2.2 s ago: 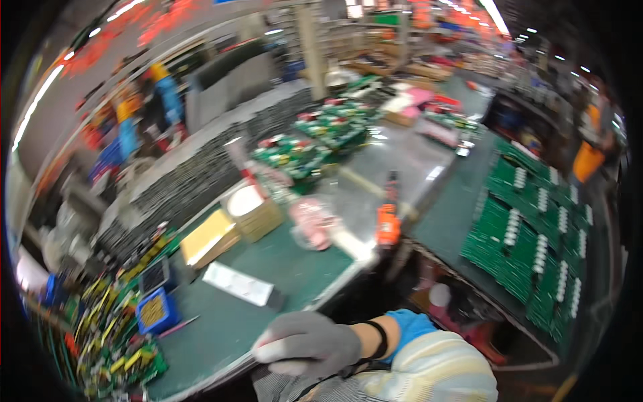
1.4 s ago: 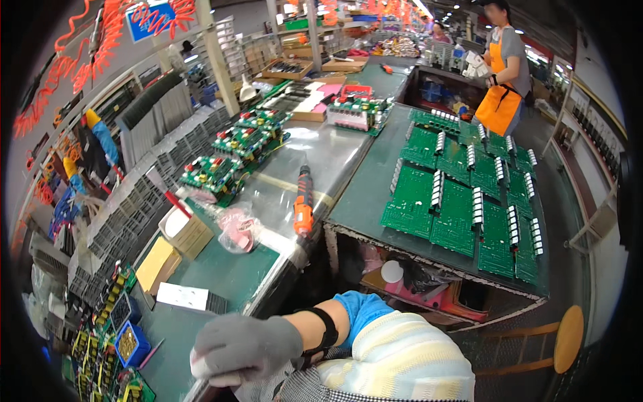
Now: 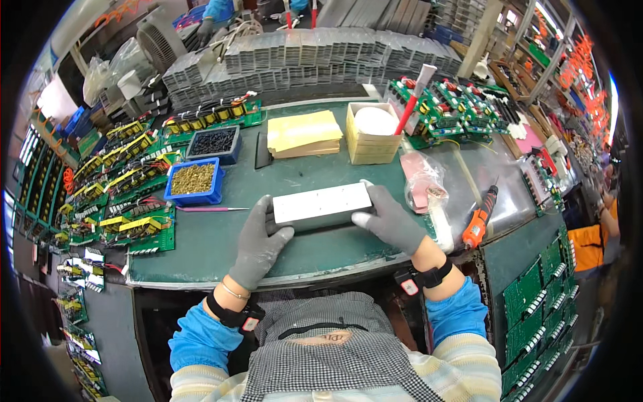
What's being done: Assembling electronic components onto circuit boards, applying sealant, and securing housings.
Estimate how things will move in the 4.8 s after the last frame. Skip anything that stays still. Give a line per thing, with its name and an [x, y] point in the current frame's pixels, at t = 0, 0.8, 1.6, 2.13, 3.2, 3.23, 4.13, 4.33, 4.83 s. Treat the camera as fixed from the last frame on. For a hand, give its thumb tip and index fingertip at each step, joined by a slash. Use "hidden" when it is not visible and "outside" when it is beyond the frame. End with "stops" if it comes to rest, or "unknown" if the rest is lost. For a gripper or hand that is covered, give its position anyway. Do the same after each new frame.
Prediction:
aluminium heat sink: [323, 212] [320, 218] [315, 208] [309, 193] [315, 213] stops
red-handled brush: [412, 103] [444, 87] [410, 108] [402, 140] [368, 178] [368, 178] [397, 171] [414, 168] [407, 184]
left hand: [289, 230]/[274, 197] [292, 239]/[279, 203] [290, 227]/[281, 200] [282, 208]/[281, 201] [291, 234]/[285, 209] stops
right hand: [357, 216]/[364, 181] [432, 113]/[432, 81] [377, 120]/[379, 122] [377, 144]/[378, 134] [326, 191]/[336, 180] [325, 191]/[336, 180] [357, 182]/[365, 175] [382, 173]/[388, 172] [361, 187]/[368, 179]

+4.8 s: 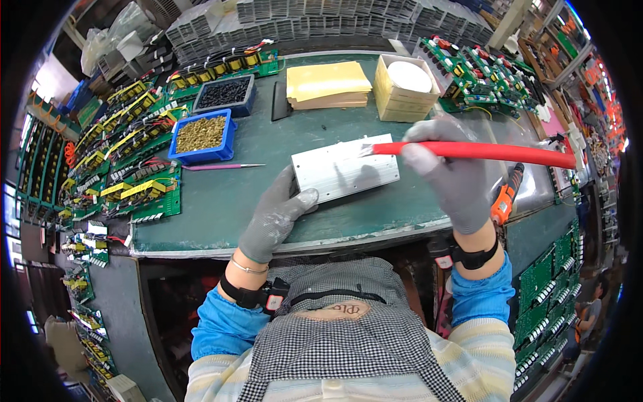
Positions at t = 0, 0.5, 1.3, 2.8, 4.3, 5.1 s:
aluminium heat sink: [346, 169] [345, 172] [343, 171] [355, 221] [356, 231] [357, 231]
red-handled brush: [467, 151] [442, 138] [484, 138] [441, 131] [448, 121] [379, 121]
left hand: [316, 192]/[311, 167] [318, 194]/[311, 165] [312, 195]/[306, 167] [309, 214]/[305, 186] [307, 224]/[308, 204] [304, 222]/[309, 204]
right hand: [409, 146]/[414, 138] [378, 143]/[387, 139] [440, 134]/[446, 134] [426, 130]/[419, 130] [431, 136]/[435, 141] [350, 141]/[360, 158]

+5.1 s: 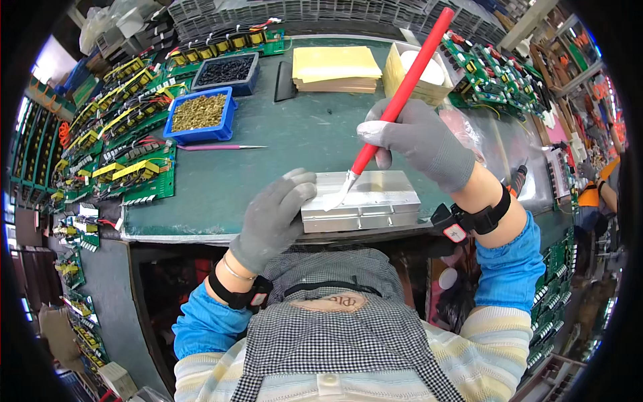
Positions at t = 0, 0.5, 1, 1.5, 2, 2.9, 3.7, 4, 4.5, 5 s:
aluminium heat sink: [360, 193] [358, 194] [362, 193] [358, 195] [356, 182] [352, 165] [352, 159] [350, 158] [358, 153] [358, 153]
aluminium heat sink: [361, 221] [358, 222] [361, 219] [357, 221] [356, 205] [353, 183] [351, 177] [349, 177] [357, 171] [357, 171]
red-handled brush: [394, 109] [452, 115] [399, 102] [454, 115] [537, 94] [482, 25] [457, 35] stops
pink insulating strip: hidden hidden hidden hidden hidden hidden hidden [458, 161] [424, 229] [383, 227]
left hand: [305, 209]/[313, 190] [307, 208]/[310, 189] [306, 208]/[313, 190] [310, 210]/[309, 191] [309, 202]/[309, 177] [311, 201]/[300, 155] [310, 198]/[299, 150] [310, 196]/[299, 150] [340, 210]/[296, 128] [371, 229]/[363, 224]
right hand: [362, 127]/[371, 146] [432, 128]/[435, 137] [362, 116]/[371, 138] [429, 129]/[432, 143] [521, 83]/[511, 80] [484, 32]/[474, 20] [458, 166]/[455, 159] [465, 164]/[461, 155] [448, 220]/[442, 202] [412, 225]/[406, 173]

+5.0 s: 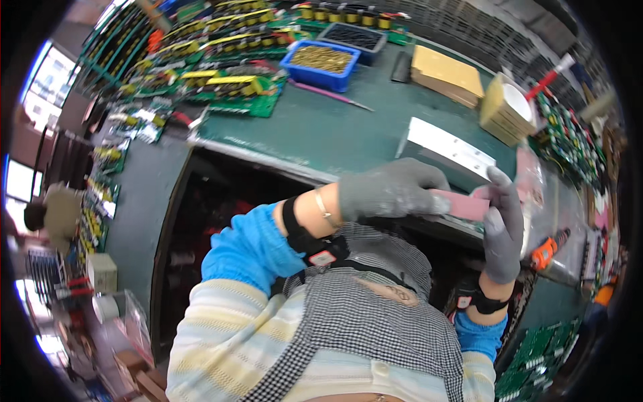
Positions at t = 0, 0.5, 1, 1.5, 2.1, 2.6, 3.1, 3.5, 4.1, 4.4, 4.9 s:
aluminium heat sink: [445, 161] [445, 161] [445, 161] [445, 161] [445, 158] [444, 158] [447, 159] [445, 161] [444, 162] [447, 162] [470, 153]
pink insulating strip: [460, 205] [446, 204] [459, 184] [463, 171] [459, 170] [457, 167] stops
pink insulating strip: hidden hidden hidden hidden hidden hidden hidden hidden hidden [517, 194] [494, 170]
left hand: [449, 204]/[438, 204] [419, 201]/[411, 201] [422, 176]/[415, 166] [425, 164]/[415, 160] [420, 155]/[410, 129] [417, 155]/[410, 130] [423, 158]/[412, 129] [412, 161]/[411, 130] [404, 161]/[406, 130] [404, 161]/[407, 129] [477, 218]/[501, 138]
right hand: [483, 212]/[487, 170] [460, 216]/[480, 182] [463, 196]/[489, 178] [469, 185]/[492, 173] [469, 182]/[498, 167] [469, 180]/[497, 167] [455, 172]/[508, 164] [532, 209]/[544, 201] [517, 202]/[516, 192] [523, 196]/[521, 188] [504, 197]/[502, 192]

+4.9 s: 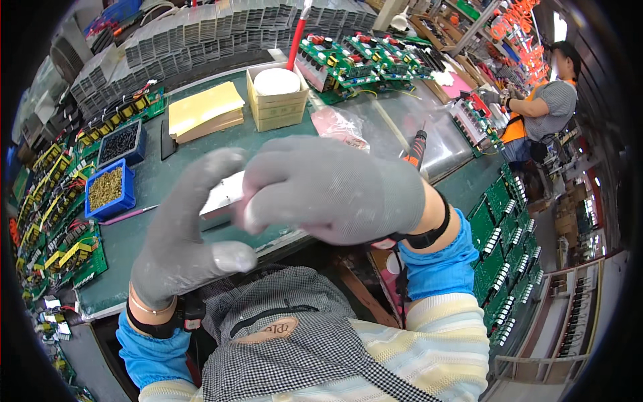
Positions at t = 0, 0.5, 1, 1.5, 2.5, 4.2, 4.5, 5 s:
aluminium heat sink: [221, 206] [221, 206] [221, 206] [221, 206] [227, 203] [229, 206] [229, 206] [233, 190]
pink insulating strip: [238, 205] [238, 205] [238, 205] [238, 205] [238, 205] [238, 205] [238, 205] [236, 192]
pink insulating strip: [241, 209] [235, 179] [229, 159] [238, 176] hidden hidden hidden hidden
left hand: [257, 264]/[237, 163] [194, 204]/[196, 211] [196, 173]/[200, 166] [200, 189]/[210, 180] [209, 203]/[212, 186] [200, 197]/[200, 186] [145, 239]/[143, 217] [212, 220]/[193, 185]
right hand: [274, 219]/[264, 221] [271, 171]/[270, 151] [267, 145]/[261, 141] [270, 161]/[263, 164] [278, 172]/[264, 147] [311, 162]/[307, 141] [378, 165]/[376, 142] [272, 202]/[280, 154]

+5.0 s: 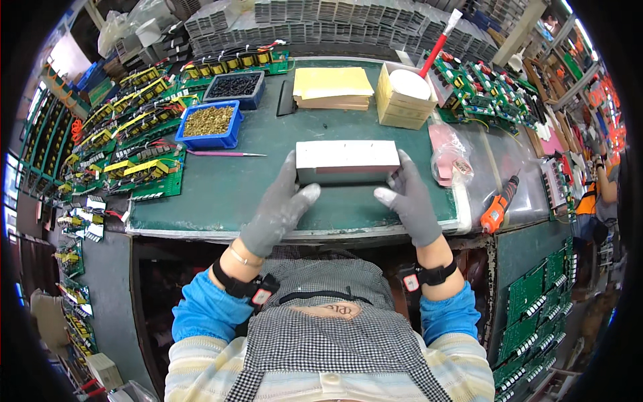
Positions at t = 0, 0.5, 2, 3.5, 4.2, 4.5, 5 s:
pink insulating strip: [351, 170] [354, 180] [348, 186] stops
green circuit board with yellow transformers: [82, 220] [82, 220] [82, 220] [107, 275] [116, 276] [164, 255] [202, 231]
left hand: [318, 187]/[307, 149] [316, 200]/[312, 166] [167, 185]/[154, 160] [107, 302]/[105, 306] [121, 269]/[114, 266] [185, 241]/[174, 217] [234, 203]/[224, 173]
right hand: [378, 192]/[395, 152] [386, 191]/[402, 158] [422, 191]/[422, 164] [432, 179]/[427, 157] [448, 180]/[444, 157] [428, 207]/[421, 161] [266, 231]/[250, 203]

